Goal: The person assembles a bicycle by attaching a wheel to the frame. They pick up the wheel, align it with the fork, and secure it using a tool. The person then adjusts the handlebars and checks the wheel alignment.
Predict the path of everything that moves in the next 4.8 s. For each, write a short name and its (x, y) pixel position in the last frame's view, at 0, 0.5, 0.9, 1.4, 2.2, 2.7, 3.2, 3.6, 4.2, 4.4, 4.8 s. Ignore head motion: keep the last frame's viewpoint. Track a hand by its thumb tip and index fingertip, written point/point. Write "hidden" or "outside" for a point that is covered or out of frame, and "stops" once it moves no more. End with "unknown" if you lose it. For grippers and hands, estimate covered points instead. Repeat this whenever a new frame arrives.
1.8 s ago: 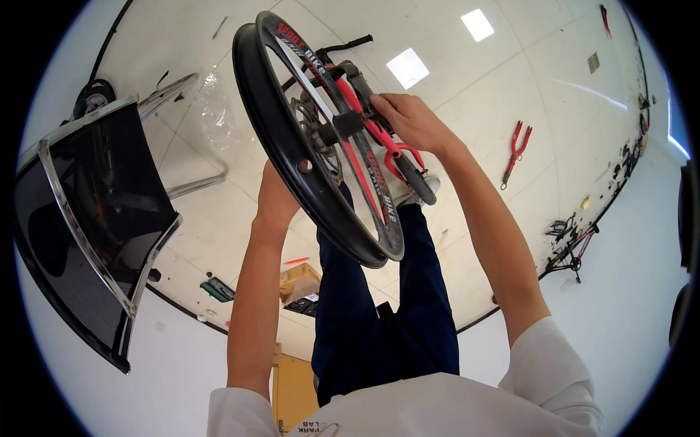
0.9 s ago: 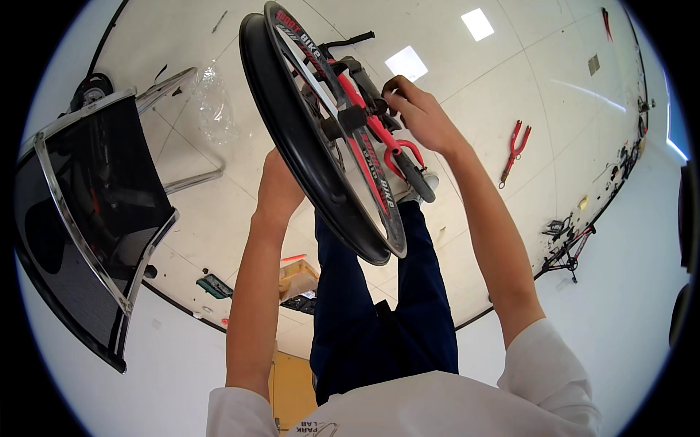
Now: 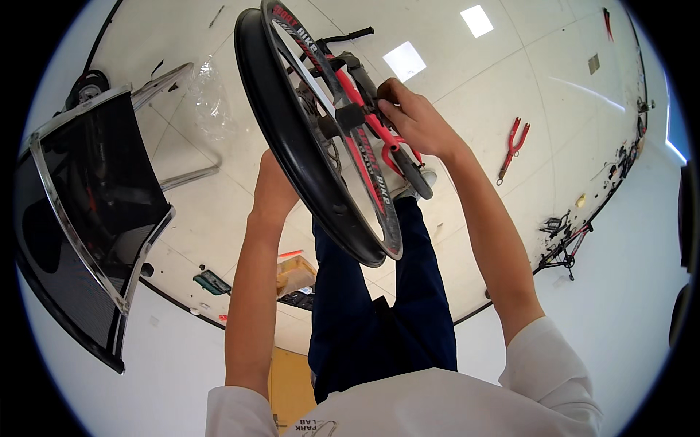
left hand: (300, 152)/(309, 137) (298, 153)/(308, 139) (300, 154)/(309, 144) (300, 152)/(310, 141) (301, 153)/(312, 142) (303, 154)/(309, 144) (304, 161)/(305, 151) (304, 163)/(308, 149) (304, 157)/(310, 139) stops

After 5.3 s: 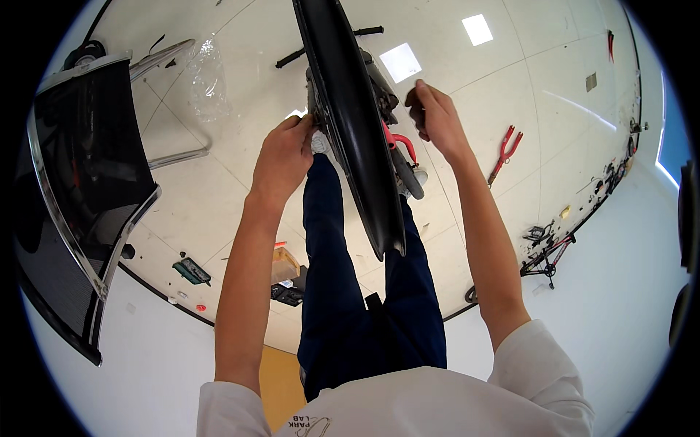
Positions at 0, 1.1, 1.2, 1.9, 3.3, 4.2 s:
left hand: (310, 134)/(317, 125) (218, 336)/(220, 332) (215, 333)/(216, 329) (94, 155)/(91, 151) (113, 149)/(111, 140) (101, 148)/(99, 144)
right hand: (419, 83)/(413, 107) (357, 253)/(364, 258) (351, 255)/(359, 259) (64, 321)/(76, 276) (309, 349)/(316, 352) (253, 340)/(257, 341)

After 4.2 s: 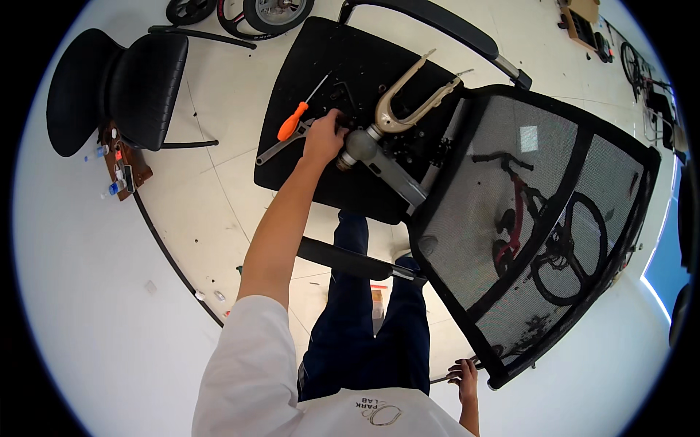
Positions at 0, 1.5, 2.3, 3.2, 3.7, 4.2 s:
left hand: (345, 129)/(342, 122) (588, 309)/(590, 304) (560, 242)/(557, 237) (566, 236)/(564, 231) stops
right hand: (463, 361)/(456, 363) (549, 312)/(546, 305) (540, 243)/(535, 240) (544, 240)/(541, 235) (542, 239)/(541, 233) (536, 247)/(541, 232)

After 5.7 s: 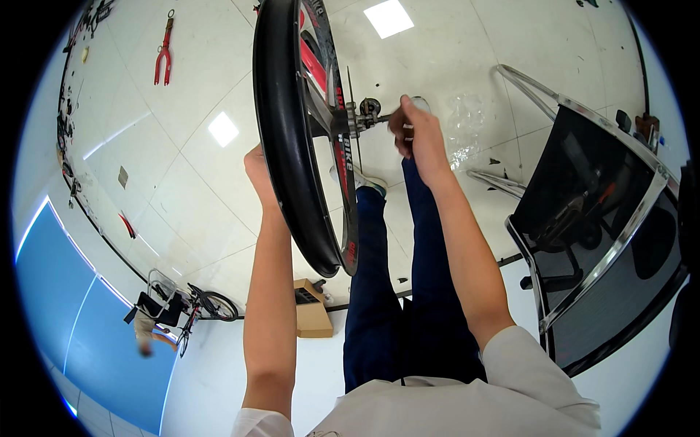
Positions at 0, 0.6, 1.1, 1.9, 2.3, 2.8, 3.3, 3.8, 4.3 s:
black three-spoke wheel: (306, 129) (298, 121) (300, 122) (313, 122) (314, 124) (315, 123) (322, 125) (361, 117) (367, 111)
small red bicycle frame with black fork and handlebars: (313, 63) (313, 56) (327, 50) (277, 75) stops
left hand: (292, 134)/(287, 131) (291, 130)/(285, 124) (288, 132)/(285, 128) (292, 136)/(295, 139) (294, 132)/(292, 129) (291, 131)/(291, 124) (289, 130)/(292, 121) (293, 122)/(302, 124) (301, 121)/(305, 115)
right hand: (400, 100)/(382, 128) (367, 110)/(370, 111) (376, 108)/(372, 121) (412, 107)/(377, 121) (379, 121)/(377, 121) (380, 111)/(373, 119) (378, 109)/(375, 125) (383, 103)/(382, 122) (385, 104)/(385, 123)

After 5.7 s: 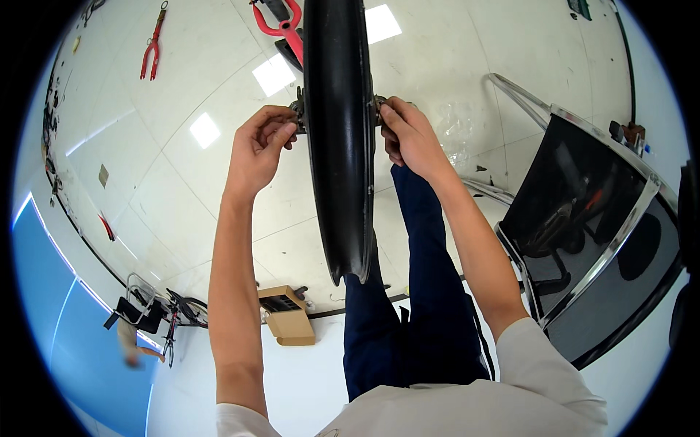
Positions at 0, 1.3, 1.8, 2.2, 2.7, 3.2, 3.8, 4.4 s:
black three-spoke wheel: (339, 126) (322, 123) (327, 125) (330, 117) (391, 108) (375, 109) (318, 123) (78, 338)
small red bicycle frame with black fork and handlebars: (293, 44) (293, 44) (293, 44) (293, 44) (293, 44) (293, 44) (238, 82) (234, 131)
left hand: (293, 123)/(294, 117) (282, 129)/(289, 116) (289, 116)/(299, 114) (291, 122)/(299, 113) (299, 127)/(295, 110) (377, 244)/(369, 209) (380, 179)/(360, 179) (74, 360)/(88, 376)
right hand: (385, 107)/(380, 120) (382, 110)/(389, 124) (386, 109)/(383, 111) (383, 105)/(387, 124) (417, 119)/(410, 136) (378, 234)/(370, 185) (365, 244)/(372, 199) (368, 218)/(378, 165)

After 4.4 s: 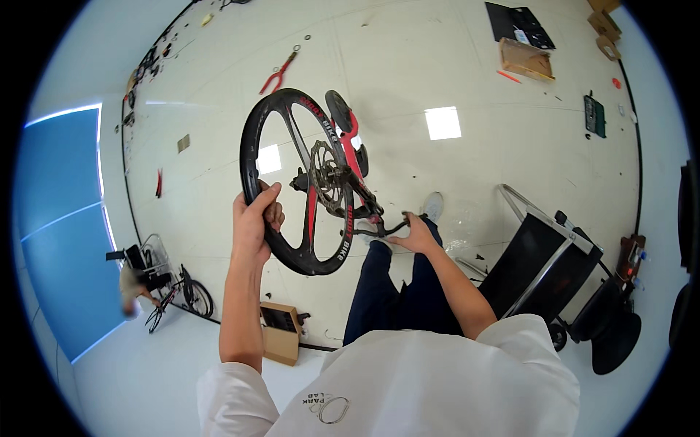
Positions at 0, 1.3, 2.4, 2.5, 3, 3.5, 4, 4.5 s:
black three-spoke wheel: (301, 180) (242, 162) (291, 156) (290, 153) (295, 156) (283, 152) (272, 151) (270, 150)
small red bicycle frame with black fork and handlebars: (354, 166) (361, 223) (362, 235) (360, 228) (343, 213) (312, 203) (312, 201) (314, 181)
left hand: (278, 186)/(268, 198) (218, 256)/(215, 249) (366, 313)/(361, 305) (354, 299)/(348, 296) (328, 255)/(318, 260) (339, 248)/(329, 253) (328, 235)/(319, 241) (307, 224)/(293, 220)
right hand: (391, 239)/(405, 215) (316, 190)/(323, 193) (336, 160)/(338, 160) (335, 155)/(337, 155) (334, 161)/(339, 163) (331, 162)/(348, 161) (356, 247)/(364, 231) (365, 181)/(366, 177)

